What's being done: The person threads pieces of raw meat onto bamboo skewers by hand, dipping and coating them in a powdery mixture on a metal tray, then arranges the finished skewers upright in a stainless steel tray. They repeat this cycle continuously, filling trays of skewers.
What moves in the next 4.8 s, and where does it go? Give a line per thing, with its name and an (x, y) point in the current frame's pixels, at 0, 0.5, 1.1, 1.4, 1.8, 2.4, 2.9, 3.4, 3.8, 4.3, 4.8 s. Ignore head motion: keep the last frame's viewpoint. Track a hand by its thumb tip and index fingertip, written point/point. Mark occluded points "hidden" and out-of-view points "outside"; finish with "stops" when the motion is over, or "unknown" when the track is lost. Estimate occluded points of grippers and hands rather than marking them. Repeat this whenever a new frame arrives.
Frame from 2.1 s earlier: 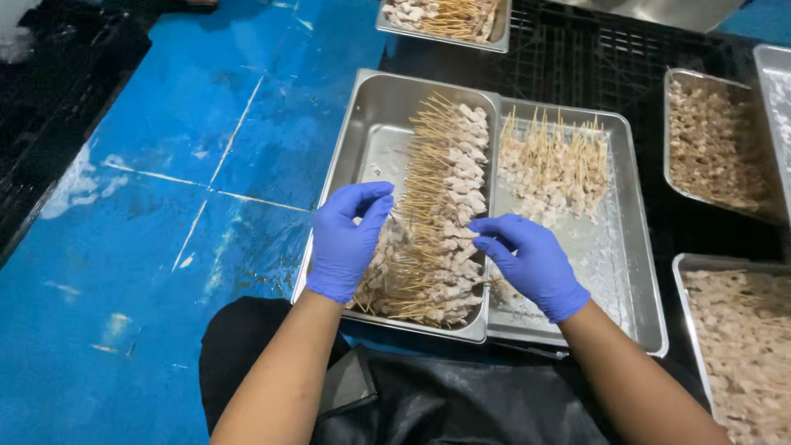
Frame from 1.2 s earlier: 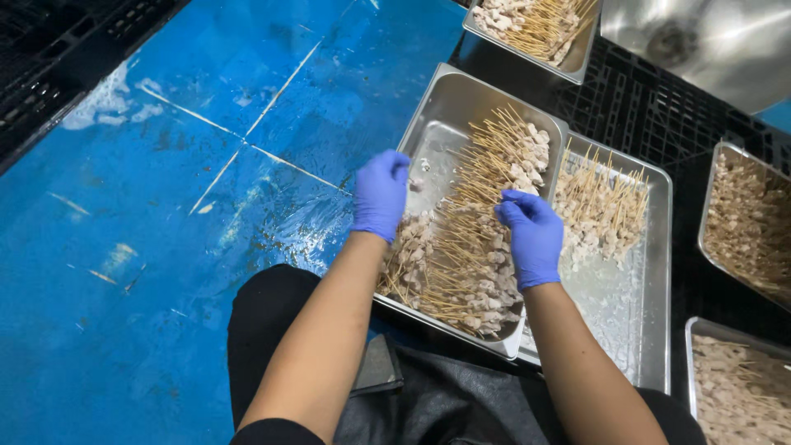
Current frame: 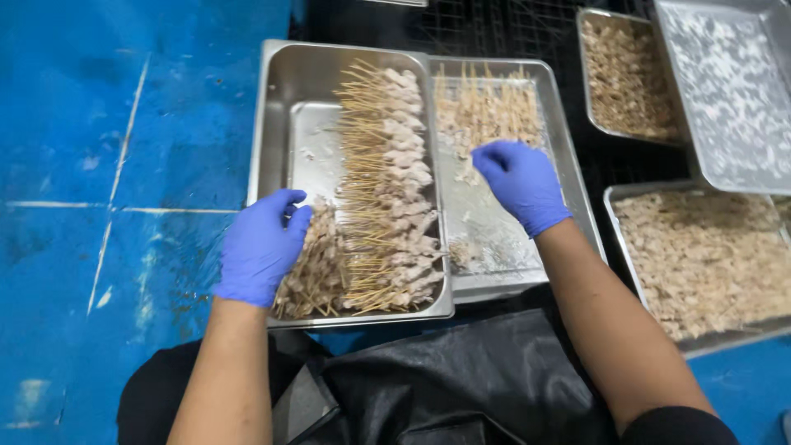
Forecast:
bunch of meat skewers: (467, 253) (487, 243) (511, 230) (518, 229) (527, 219) (566, 190) (549, 206) (553, 204) (567, 187) (545, 186) (531, 189)
single meat skewer: hidden hidden hidden hidden hidden (486, 193) (500, 195) (515, 196) (406, 158) (299, 212) hidden
left hand: (307, 208)/(300, 196) (416, 242)/(419, 224) (525, 215)/(526, 191) (511, 203)/(514, 181) (489, 212)/(497, 198) (467, 167)/(473, 158) (528, 188)/(528, 177) (506, 174)/(504, 167) (386, 136)/(380, 131) (289, 199)/(286, 197) (379, 224)/(374, 206)
right hand: (475, 159)/(479, 155) (443, 256)/(439, 244) (502, 215)/(499, 210) (506, 212)/(504, 212) (518, 204)/(513, 203) (570, 167)/(558, 165) (532, 196)/(526, 197) (539, 190)/(533, 184) (568, 166)/(562, 161) (547, 170)/(541, 167) (527, 185)/(517, 177)

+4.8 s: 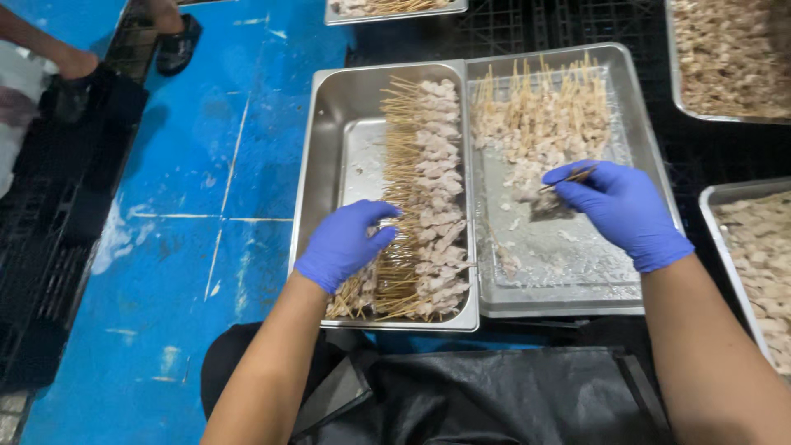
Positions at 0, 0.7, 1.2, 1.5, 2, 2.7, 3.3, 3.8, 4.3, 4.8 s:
bunch of meat skewers: (554, 195) (557, 199) (554, 204) (557, 202) (601, 168) (618, 163) (612, 168) (591, 177) (540, 182) (373, 201)
single meat skewer: (507, 260) (507, 260) (507, 260) (507, 260) (507, 260) (493, 268) (390, 191) (361, 222) hidden hidden
single meat skewer: hidden (524, 195) (328, 201) (329, 229) hidden hidden hidden hidden hidden hidden
left hand: (395, 232)/(394, 215) (510, 189)/(519, 169) (322, 195)/(323, 186) (314, 230)/(317, 233) (506, 231)/(507, 233) (496, 226)/(493, 228) (377, 185)/(374, 185) (344, 208)/(345, 208) (392, 211)/(392, 200) (367, 212)/(366, 179)
right hand: (562, 189)/(552, 180) (569, 189)/(559, 178) (554, 195)/(548, 184) (558, 192)/(550, 183) (599, 158)/(598, 146) (614, 154)/(611, 143) (614, 157)/(611, 145) (602, 161)/(598, 156) (555, 168)/(550, 155) (391, 191)/(390, 178)

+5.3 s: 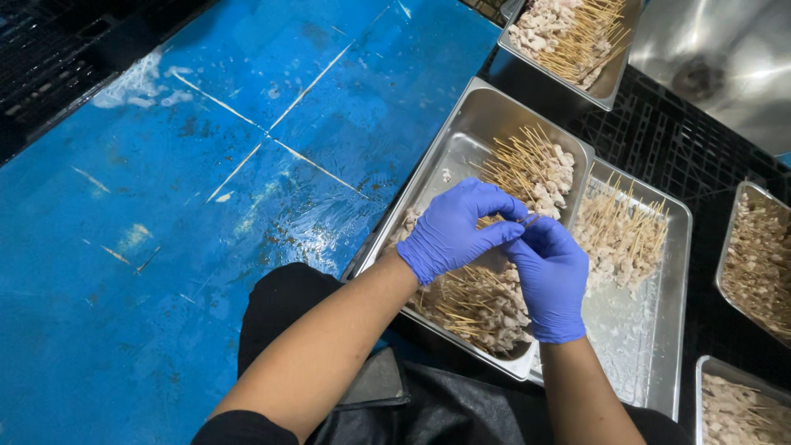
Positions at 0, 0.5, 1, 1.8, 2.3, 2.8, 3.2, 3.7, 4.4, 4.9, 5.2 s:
bunch of meat skewers: (504, 232) (509, 255) (546, 262) (534, 269) (539, 262) (553, 261) (557, 261) (527, 271) (525, 262) (524, 261) (558, 248)
single meat skewer: hidden (482, 239) (435, 209) hidden hidden hidden hidden hidden hidden hidden hidden
single meat skewer: hidden hidden hidden hidden (507, 246) (442, 211) (426, 204) hidden hidden hidden hidden
single meat skewer: hidden hidden hidden hidden hidden hidden hidden hidden hidden (511, 254) (450, 193)
left hand: (519, 233)/(520, 215) (502, 197)/(505, 189) (427, 193)/(434, 194) (544, 272)/(549, 257) (512, 215)/(507, 213) (440, 192)/(440, 189) (420, 215)/(416, 216) (533, 267)/(544, 252) (533, 261)/(545, 245) (516, 228)/(521, 215) (452, 169)/(456, 158)
right hand: (510, 238)/(517, 222) (525, 241)/(531, 229) (582, 258)/(585, 247) (547, 271)/(551, 259) (579, 257)/(584, 244) (586, 260)/(590, 251) (590, 263)/(595, 252) (548, 267)/(546, 253) (539, 268)/(545, 255) (555, 261)/(560, 252) (604, 253)/(608, 244)

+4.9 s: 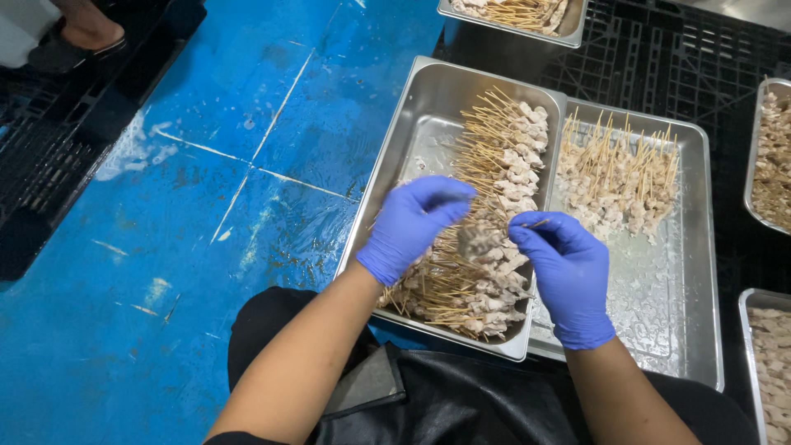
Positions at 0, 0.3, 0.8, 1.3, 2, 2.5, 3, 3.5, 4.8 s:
bunch of meat skewers: (487, 239) (518, 217) (519, 219) (489, 239) (514, 220) (496, 211) (418, 220) hidden hidden
single meat skewer: (468, 235) (407, 184) (408, 201) hidden hidden hidden hidden hidden hidden
single meat skewer: hidden hidden hidden hidden (425, 182) (407, 196) hidden hidden hidden
left hand: (467, 207)/(470, 193) (402, 160)/(404, 147) (404, 210)/(406, 214) (488, 248)/(504, 219) (426, 189)/(431, 181) (430, 228)/(431, 229) (396, 212)/(407, 199) (383, 214)/(390, 188) (419, 181)/(419, 172)
right hand: (518, 232)/(521, 221) (567, 212)/(569, 201) (563, 219)/(567, 209) (508, 243)/(505, 233) (559, 212)/(562, 198) (540, 214)/(535, 201) (435, 211)/(423, 210) (572, 158)/(574, 142) (600, 162)/(605, 168)

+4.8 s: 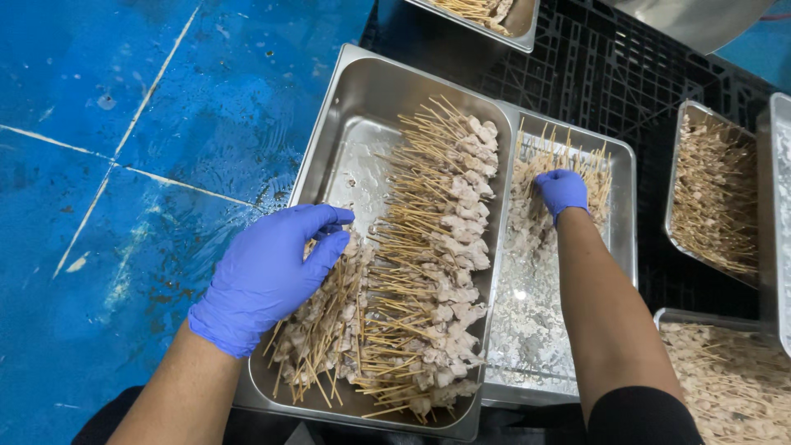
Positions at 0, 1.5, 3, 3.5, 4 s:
bunch of meat skewers: hidden hidden (586, 231) (569, 228) (582, 234)
left hand: (346, 239)/(346, 219) (349, 238)/(348, 216) (341, 249)/(331, 225) (338, 236)/(331, 214) (354, 233)/(351, 217)
right hand: (536, 175)/(540, 181) (566, 188)/(566, 179) (582, 189)/(604, 183) (573, 177)/(583, 178) (608, 202)/(611, 203)

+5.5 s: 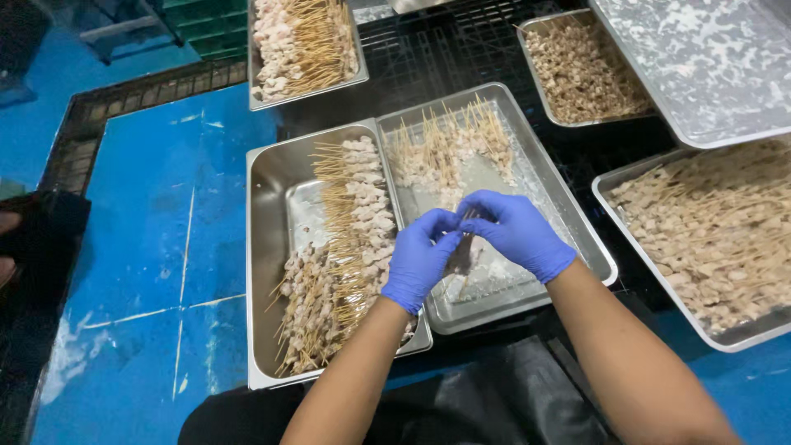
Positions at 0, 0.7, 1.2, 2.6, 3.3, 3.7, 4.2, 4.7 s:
bunch of meat skewers: (462, 245) (476, 229) (466, 230) (461, 235) (474, 220) (469, 217) (457, 220) (455, 223)
single meat skewer: hidden (368, 229) (291, 238) hidden hidden hidden hidden hidden
single meat skewer: hidden hidden hidden (448, 230) (304, 202) (285, 256) hidden hidden
left hand: (459, 235)/(456, 223) (350, 222)/(345, 219) (272, 236)/(270, 231) (442, 201)/(444, 194) (267, 191)/(265, 184) (275, 246)/(278, 242) (309, 279)/(334, 251) (346, 268)/(342, 242)
right hand: (464, 228)/(461, 215) (491, 206)/(492, 187) (482, 207)/(480, 189) (469, 215)/(457, 185) (488, 192)/(485, 178) (487, 191)/(483, 178) (478, 192)/(475, 182) (468, 200)/(462, 189)

